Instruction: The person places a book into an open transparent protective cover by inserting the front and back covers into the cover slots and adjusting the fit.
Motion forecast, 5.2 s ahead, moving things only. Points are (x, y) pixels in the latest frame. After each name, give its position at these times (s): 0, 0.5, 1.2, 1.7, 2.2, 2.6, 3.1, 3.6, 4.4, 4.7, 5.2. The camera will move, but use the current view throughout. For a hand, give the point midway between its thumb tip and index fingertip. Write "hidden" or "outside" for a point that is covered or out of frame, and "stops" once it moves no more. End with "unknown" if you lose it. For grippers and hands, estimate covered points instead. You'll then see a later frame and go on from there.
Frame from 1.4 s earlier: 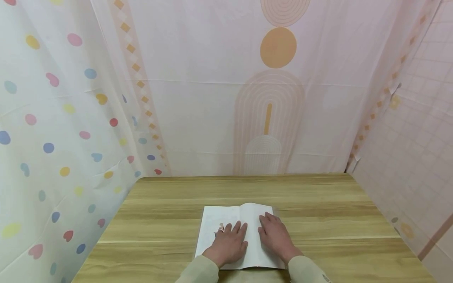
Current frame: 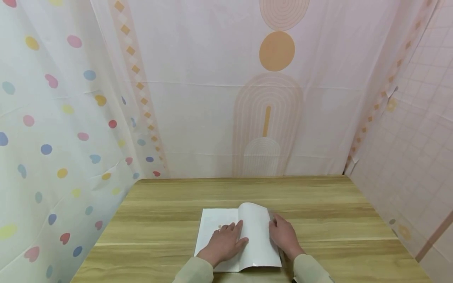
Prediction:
pink paperback book: (239, 237) (239, 236) (235, 235) (230, 235) (225, 236) (223, 237) (222, 236) (221, 235) (220, 239) stops
left hand: (234, 228) (234, 227) (236, 222) (236, 215) (231, 209) (222, 206) (210, 210) (200, 215) (196, 227) (197, 229) (197, 234)
right hand: (262, 216) (263, 210) (260, 200) (250, 200) (235, 212) (230, 220) (231, 225) (227, 234) (223, 241) (224, 244) (225, 247)

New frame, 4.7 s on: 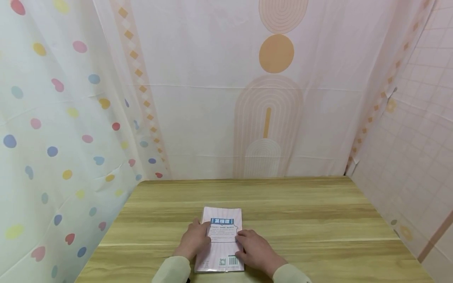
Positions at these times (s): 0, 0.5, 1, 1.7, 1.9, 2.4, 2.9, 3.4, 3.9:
pink paperback book: (221, 240) (222, 240) (222, 240) (222, 239) (222, 239) (216, 237) (211, 228) (227, 227) (233, 220)
left hand: (198, 230) (198, 235) (205, 233) (221, 232) (224, 234) (223, 239) (214, 231) (222, 219) (224, 207)
right hand: (225, 244) (226, 247) (228, 247) (242, 234) (244, 232) (245, 230) (243, 229) (243, 227) (242, 217)

